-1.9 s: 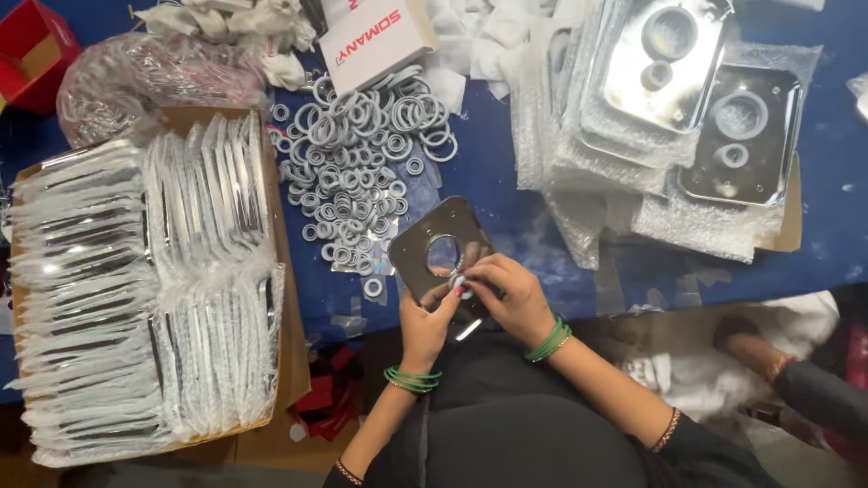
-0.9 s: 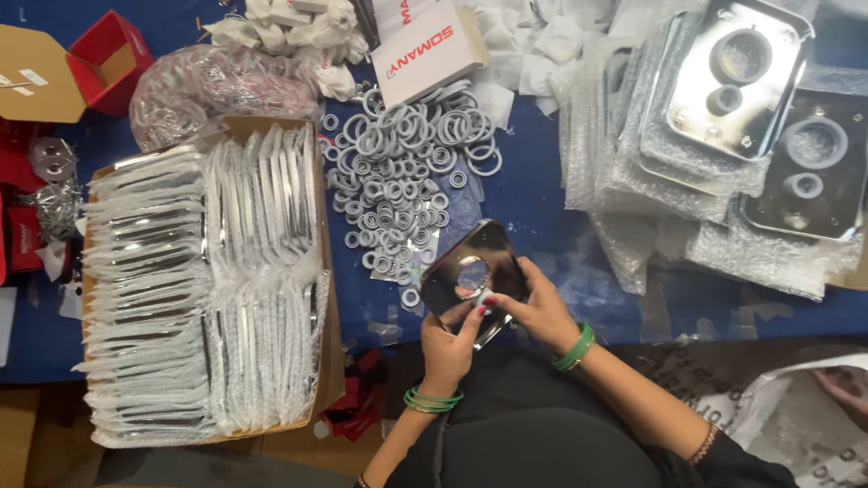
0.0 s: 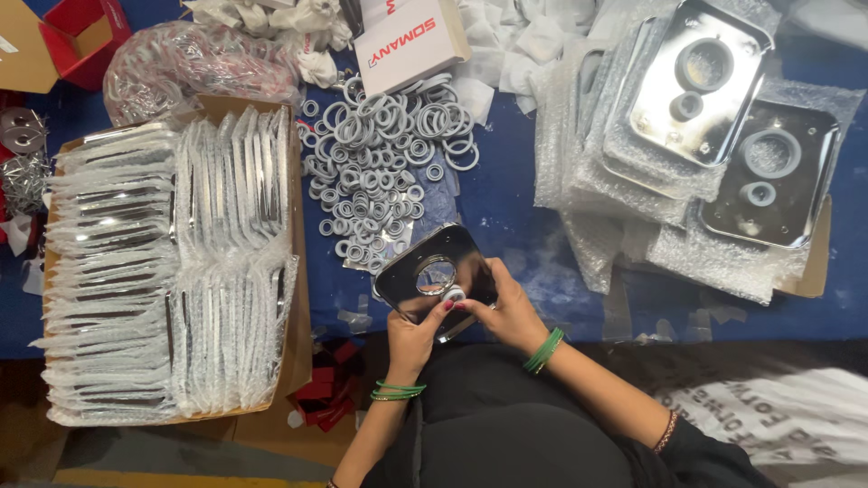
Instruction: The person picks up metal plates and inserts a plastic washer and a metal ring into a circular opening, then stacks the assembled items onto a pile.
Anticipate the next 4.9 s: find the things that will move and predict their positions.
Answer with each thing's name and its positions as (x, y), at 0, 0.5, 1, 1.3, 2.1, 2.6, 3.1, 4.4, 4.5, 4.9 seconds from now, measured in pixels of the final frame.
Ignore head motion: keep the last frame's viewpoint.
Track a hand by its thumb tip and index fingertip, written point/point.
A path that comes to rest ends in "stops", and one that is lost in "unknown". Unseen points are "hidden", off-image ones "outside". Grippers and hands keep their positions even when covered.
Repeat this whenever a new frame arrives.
chrome plate with two holes: (439, 283) (421, 290) (380, 331) (371, 332) (448, 311) (441, 310) (446, 310) (440, 327) stops
small grey plastic washer: (453, 296) (434, 303) (395, 341) (384, 343) (448, 326) (442, 326) (447, 331) (443, 346) (443, 349) (447, 341)
large grey ring: hidden hidden hidden (435, 125) (449, 277) (439, 281) (430, 290) (437, 311) (435, 313) (438, 306)
left hand: (449, 304)/(449, 298) (408, 294)/(413, 283) (347, 324)/(365, 318) (340, 323)/(356, 318) (424, 282)/(435, 276) (411, 280)/(427, 274) (416, 290)/(432, 294) (431, 308)/(433, 303) (430, 309)/(433, 303) (424, 305)/(424, 291)
right hand: (463, 304)/(475, 265) (440, 302)/(445, 284) (436, 147)/(431, 135) (437, 130)/(437, 125) (463, 263)/(463, 251) (452, 270)/(455, 263) (442, 277)/(439, 265) (434, 296)/(431, 288) (439, 299)/(438, 285) (454, 291)/(450, 277)

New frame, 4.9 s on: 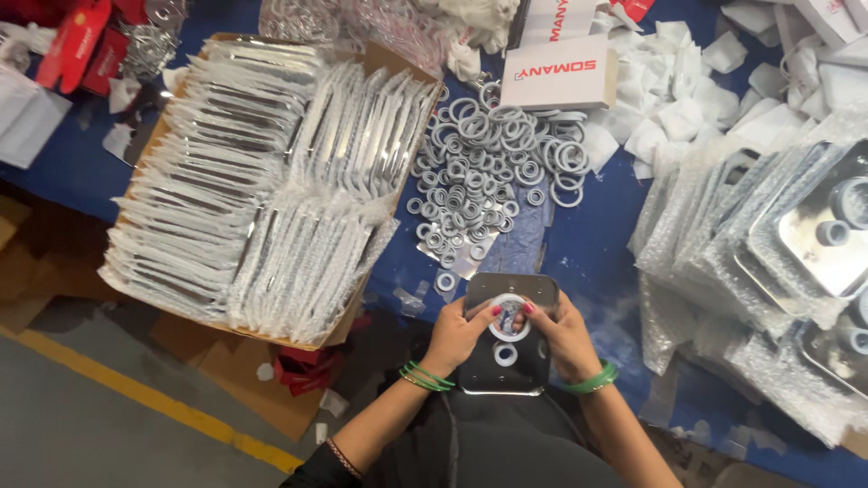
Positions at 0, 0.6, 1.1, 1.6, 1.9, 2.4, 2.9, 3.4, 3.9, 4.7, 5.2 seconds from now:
chrome plate with two holes: (507, 335) (502, 331) (516, 332) (514, 334) (507, 332) (517, 318) (503, 317) (527, 313) (562, 309) outside outside
small grey plastic washer: (506, 354) (501, 350) (515, 352) (513, 353) (507, 350) (516, 338) (502, 334) (522, 330) (555, 328) outside hidden
large grey ring: (509, 317) (501, 312) (517, 314) (515, 315) (508, 312) (518, 297) (504, 297) (534, 297) (566, 294) outside hidden
left hand: (496, 311)/(499, 298) (488, 307)/(490, 303) (504, 326)/(500, 306) (503, 329)/(499, 309) (501, 326)/(496, 305) (515, 322)/(510, 288) (486, 288)/(487, 274) (525, 289)/(527, 284) (551, 269)/(541, 280) (589, 314)/(597, 320) (566, 332)/(572, 335)
right hand: (530, 309)/(528, 294) (525, 320)/(530, 286) (532, 318)/(538, 279) (528, 329)/(543, 282) (524, 327)/(539, 280) (521, 324)/(541, 276) (517, 306)/(532, 277) (555, 293)/(545, 283) (587, 332)/(584, 302) outside outside

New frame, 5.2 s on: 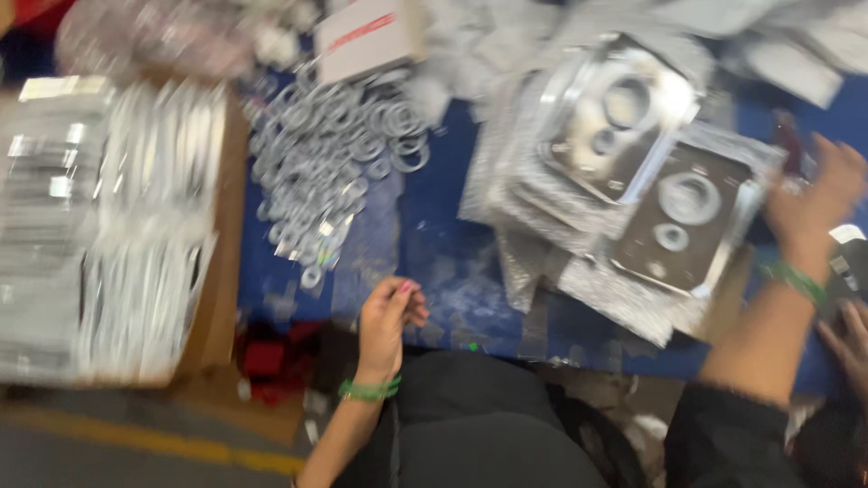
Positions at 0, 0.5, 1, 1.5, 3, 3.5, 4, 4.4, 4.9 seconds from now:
bubble wrap sleeve: hidden hidden hidden (205, 133) (226, 147) (401, 211) (424, 230) (429, 232) (415, 235)
left hand: (405, 287)/(416, 289) (353, 258)/(364, 260) (123, 206)/(133, 205) (154, 169)/(134, 166) (158, 168)/(148, 156) (157, 165)/(137, 143) (170, 159)/(150, 133) (169, 167)/(150, 148) (170, 167)/(148, 149)
right hand: (766, 181)/(808, 149) (678, 156)/(701, 138) (295, 248)/(293, 222) (201, 179)/(229, 153) (219, 133)/(209, 111) (366, 191)/(364, 156) (382, 209)/(399, 174) (393, 199)/(408, 176) (388, 193)/(393, 177)

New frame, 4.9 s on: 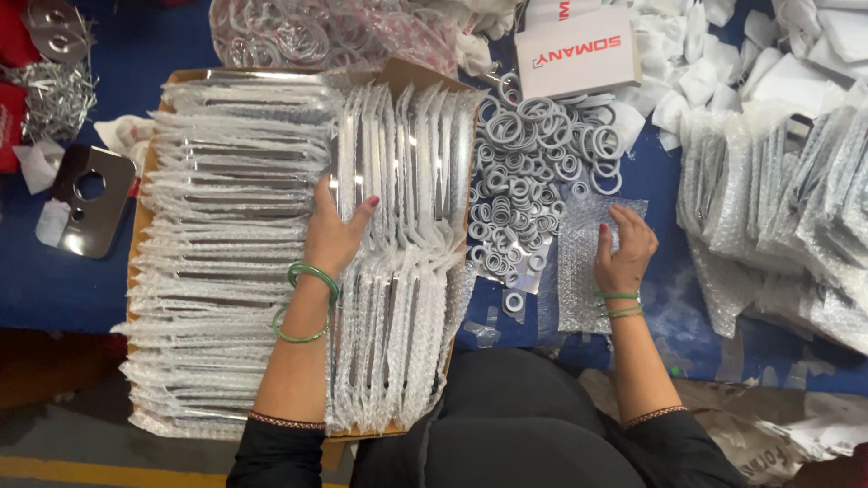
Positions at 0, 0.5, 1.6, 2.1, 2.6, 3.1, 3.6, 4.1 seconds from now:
bubble wrap sleeve: (599, 264) (608, 257) (614, 267) (619, 247) stops
left hand: (376, 199)/(324, 174) (374, 193)/(335, 166) (379, 194)/(341, 165) (380, 189)/(334, 158) (376, 192)/(333, 163) (375, 192)/(331, 164) (365, 188)/(327, 167) (369, 181)/(327, 168)
right hand: (604, 226)/(612, 210) (610, 248)/(619, 228) (580, 260)/(603, 226) (594, 206)/(604, 179) (610, 185)/(618, 146) (616, 189)/(615, 173) (640, 185)/(640, 162) (495, 182)/(491, 152)

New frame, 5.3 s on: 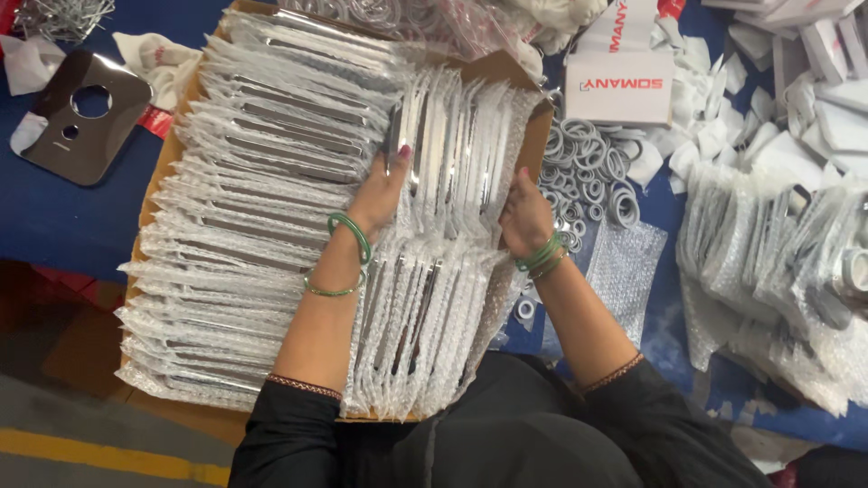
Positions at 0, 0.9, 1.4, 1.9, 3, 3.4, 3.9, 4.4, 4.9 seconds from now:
stack of bubble-wrapped plates: (461, 156) (485, 152) (503, 180) (684, 353) (694, 314) (680, 298) (673, 305) stops
chrome plate with two holes: hidden hidden (592, 160) hidden (726, 301) (699, 284) (693, 288) (727, 302) (716, 308)
left hand: (407, 154)/(391, 148) (427, 158)/(414, 148) (387, 178)/(443, 161) (573, 312)/(595, 313) (635, 286)/(621, 283) (627, 270)/(607, 258) (666, 246)/(659, 231) (665, 244)/(655, 238) (664, 247)/(658, 241)
right hand: (523, 172)/(495, 171) (515, 172)/(494, 165) (582, 216)/(603, 158) (712, 354)/(694, 341) (746, 330)/(727, 321) (725, 311)/(713, 294) (731, 311)/(745, 295) (760, 327)/(776, 309) (764, 329)/(773, 303)

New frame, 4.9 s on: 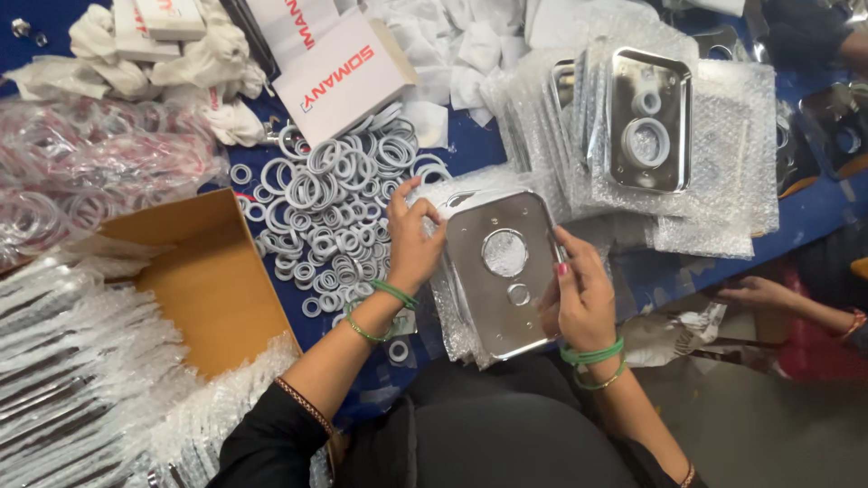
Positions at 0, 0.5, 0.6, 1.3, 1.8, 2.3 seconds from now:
chrome plate with two holes: (509, 274) (520, 264) (521, 267) (515, 260) (498, 263) (495, 262)
left hand: (445, 222)/(434, 222) (446, 199)/(433, 195) (446, 204)/(436, 198) (445, 212)/(458, 187) (470, 223)/(455, 182) (472, 216)/(450, 184)
right hand: (564, 263)/(558, 229) (574, 250)/(572, 213) (571, 255)/(566, 219) (561, 257)/(564, 216) (527, 262)/(546, 217) (535, 258)/(548, 217)

